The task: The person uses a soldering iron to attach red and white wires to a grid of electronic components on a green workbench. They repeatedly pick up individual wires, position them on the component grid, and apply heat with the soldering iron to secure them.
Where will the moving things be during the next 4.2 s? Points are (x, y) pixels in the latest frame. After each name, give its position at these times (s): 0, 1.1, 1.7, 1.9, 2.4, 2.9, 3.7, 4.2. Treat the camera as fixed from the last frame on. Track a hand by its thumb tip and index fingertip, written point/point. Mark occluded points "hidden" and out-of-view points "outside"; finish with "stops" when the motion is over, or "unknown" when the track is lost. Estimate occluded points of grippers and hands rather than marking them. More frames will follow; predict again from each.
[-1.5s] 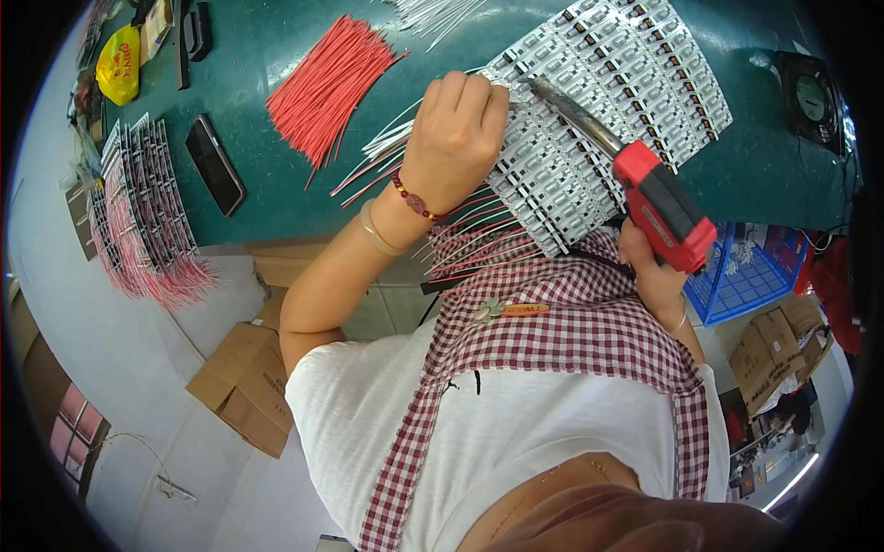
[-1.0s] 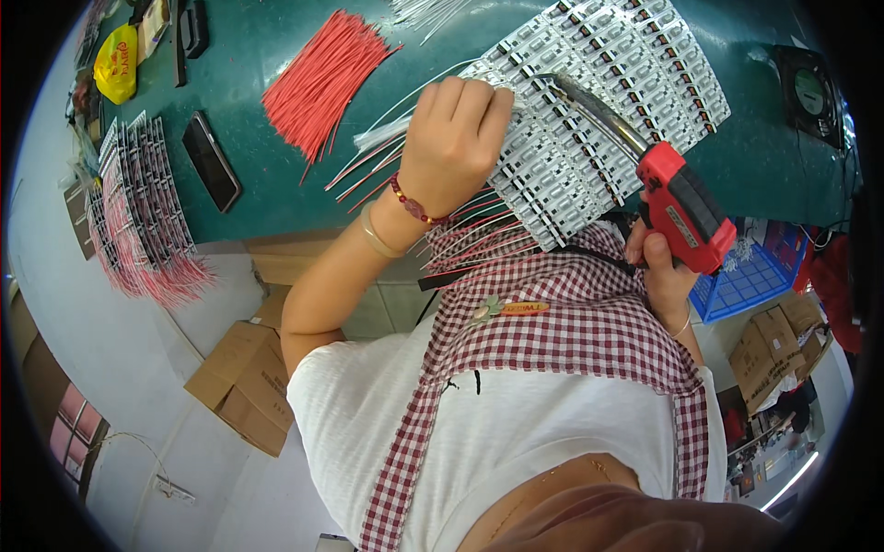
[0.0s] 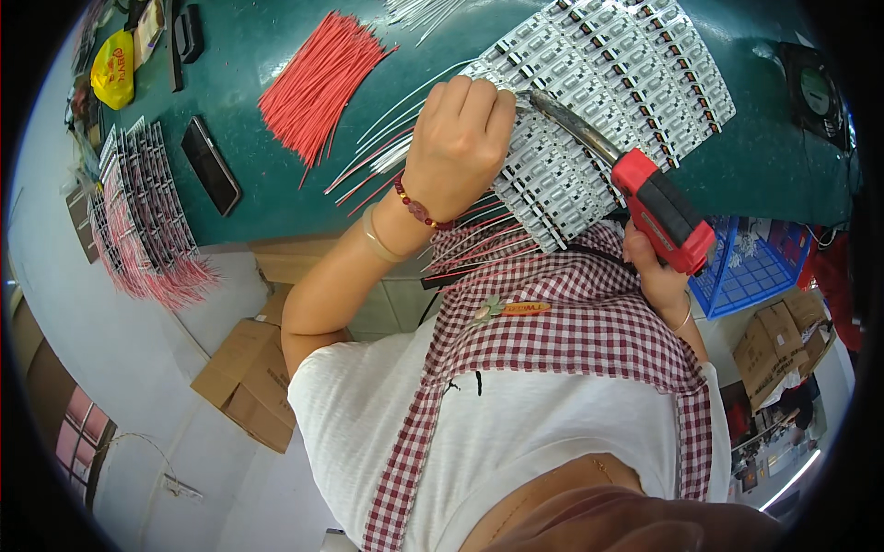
red and black soldering gun: (641, 181) (657, 194) (646, 196) (662, 200) (656, 203) (659, 208) (681, 219) (652, 214)
small bunch of white wires: (394, 155) (389, 144) (404, 172) (403, 164) (410, 176) (414, 182) (413, 170) (426, 202)
left hand: (491, 121)/(507, 97) (492, 120)/(508, 99) (501, 131)/(517, 107) (500, 132)/(516, 107) (506, 143)/(525, 118) (510, 141)/(527, 118) (510, 148)/(531, 119) (518, 154)/(536, 127)
right hand: (622, 237)/(626, 212) (633, 247)/(639, 217) (626, 246)/(631, 226) (637, 251)/(643, 223) (636, 255)/(639, 230) (633, 255)/(636, 250) (653, 268)/(645, 252) (634, 263)/(635, 247)

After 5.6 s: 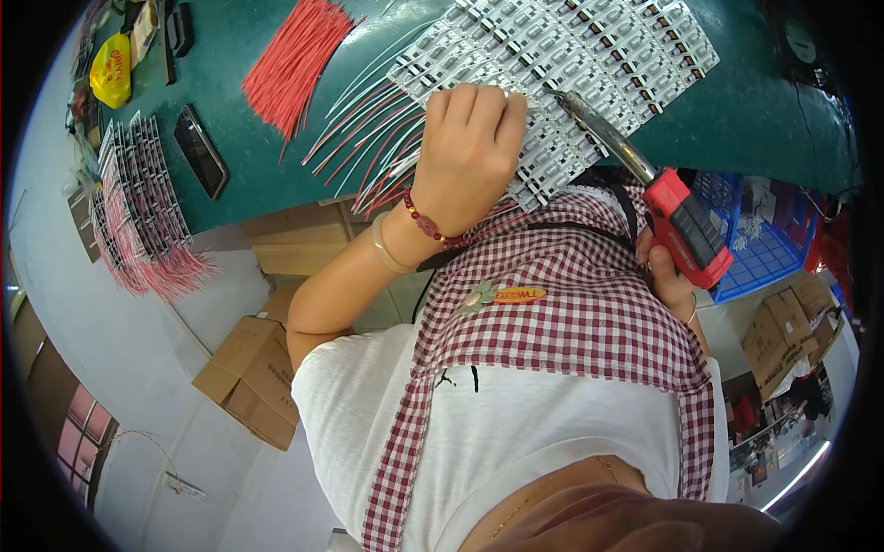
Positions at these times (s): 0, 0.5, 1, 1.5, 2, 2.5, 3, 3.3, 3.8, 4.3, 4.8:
red and black soldering gun: (671, 201) (657, 205) (674, 214) (671, 218) (670, 216) (679, 217) (670, 226) (664, 227) (672, 230) (678, 229) (671, 236)
small bunch of white wires: (405, 166) (420, 187) (421, 187) (430, 198) (427, 196) (427, 194) (434, 205) (434, 207) (434, 210) stops
left hand: (505, 128)/(522, 101) (514, 133)/(532, 107) (518, 140)/(536, 114) (526, 144)/(538, 119) (521, 142)/(539, 121) (524, 143)/(538, 124) (529, 152)/(546, 133) (531, 152)/(550, 134) (531, 152)/(548, 133) (534, 153)/(550, 133) (539, 162)/(559, 144)
right hand: (639, 248)/(641, 223) (635, 247)/(636, 226) (644, 258)/(644, 235) (641, 257)/(642, 238) (643, 257)/(643, 236) (650, 262)/(652, 233) (645, 270)/(648, 244) (639, 263)/(641, 244) (643, 269)/(644, 249) stops

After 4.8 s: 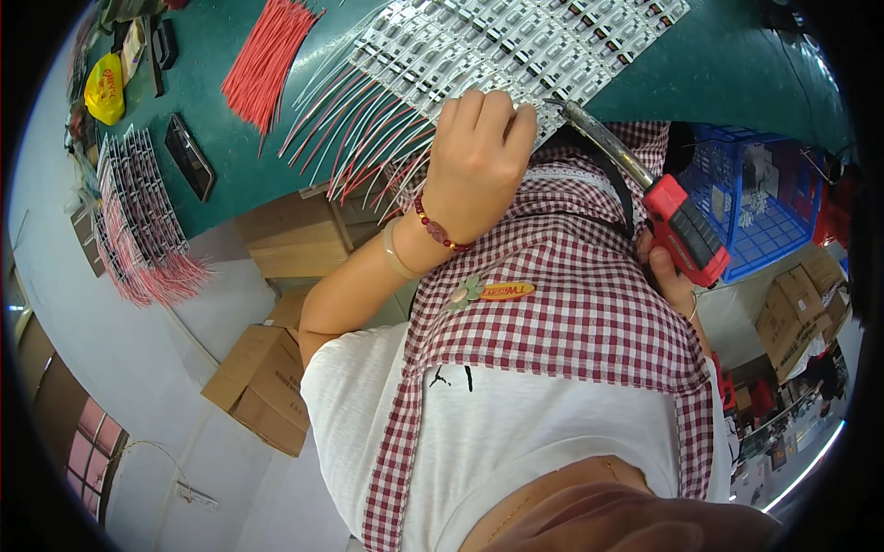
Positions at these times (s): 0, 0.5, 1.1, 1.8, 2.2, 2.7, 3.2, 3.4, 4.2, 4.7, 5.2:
red and black soldering gun: (668, 206) (669, 208) (661, 205) (668, 214) (671, 219) (661, 220) (679, 214) (690, 199) (720, 154) (724, 117) (737, 123)
small bunch of red wires: hidden hidden hidden hidden hidden hidden hidden hidden hidden (276, 50) (251, 25)
left hand: (512, 132)/(530, 110) (512, 130)/(528, 114) (515, 130)/(529, 111) (528, 120)/(524, 119) (528, 123)/(524, 119) (529, 122)/(524, 117) (516, 118)/(513, 107) (480, 104)/(471, 88) outside (267, 29)/(264, 22) (243, 24)/(245, 19)
right hand: (643, 249)/(643, 228) (641, 251)/(641, 232) (638, 246)/(638, 229) (640, 252)/(643, 235) (638, 254)/(641, 240) (637, 254)/(640, 238) (646, 255)/(645, 234) (663, 243)/(653, 228) (696, 202)/(689, 153) (711, 173)/(691, 124) (722, 178)/(701, 126)

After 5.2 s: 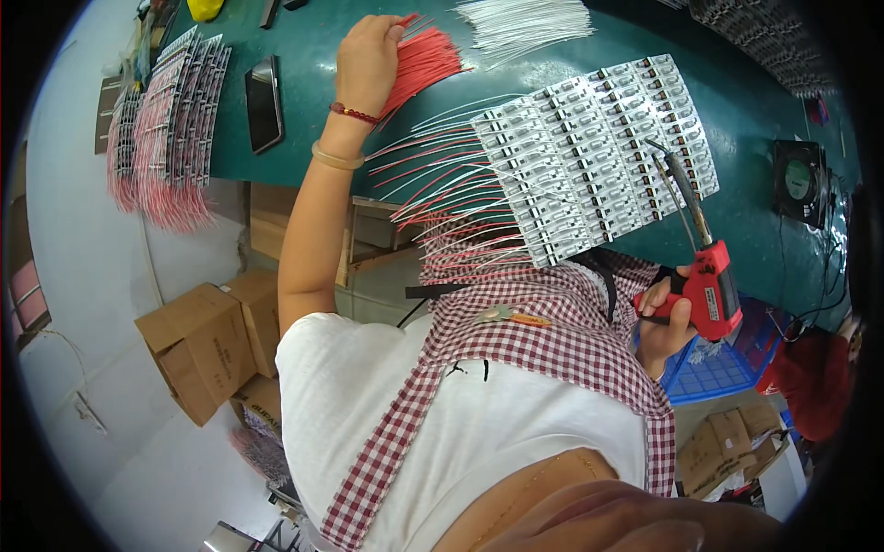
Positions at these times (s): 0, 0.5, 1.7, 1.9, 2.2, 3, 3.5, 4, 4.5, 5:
red and black soldering gun: (711, 268) (709, 262) (686, 220) (660, 207) (653, 222) (668, 231) (648, 242) (653, 241) (658, 250) (644, 251)
small bunch of red wires: (402, 30) (399, 67) (424, 131) (442, 138) (447, 148) (448, 129) (453, 158) (451, 160) (452, 162) (455, 170)
left hand: (397, 25)/(399, 21) (378, 42)/(389, 20) (511, 124)/(534, 113) (526, 135)/(547, 121) (532, 141)/(555, 128) (534, 140)/(552, 125) (538, 155)/(557, 139) (538, 154)/(554, 139) (546, 159)/(552, 149) (545, 165)/(550, 152)
right hand: (688, 302)/(685, 264) (687, 298)/(683, 261) (671, 268)/(659, 235) (638, 257)/(637, 252) (631, 265)/(632, 254) (641, 274)/(648, 249) (620, 286)/(627, 268) (627, 281)/(635, 262) (630, 291)/(638, 266) (621, 290)/(632, 269)

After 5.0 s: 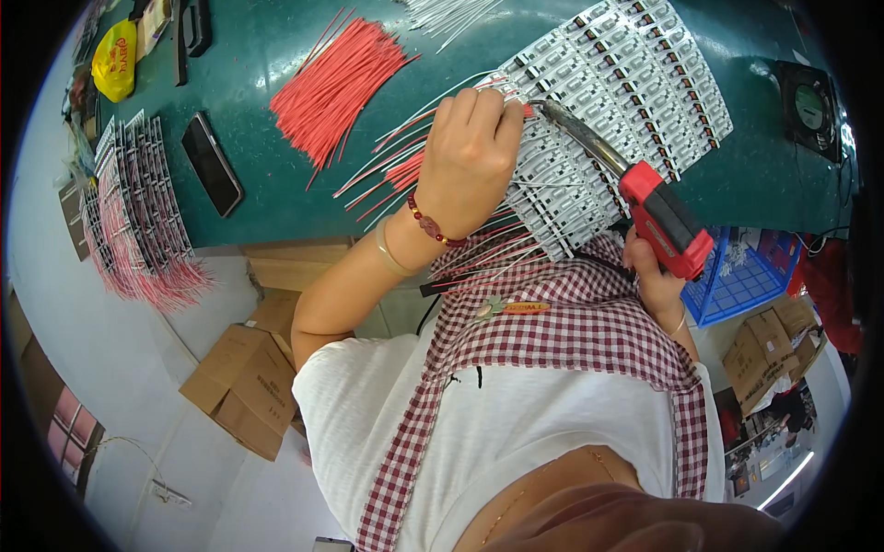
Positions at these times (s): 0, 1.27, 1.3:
red and black soldering gun: (645, 193) (661, 206) (662, 205)

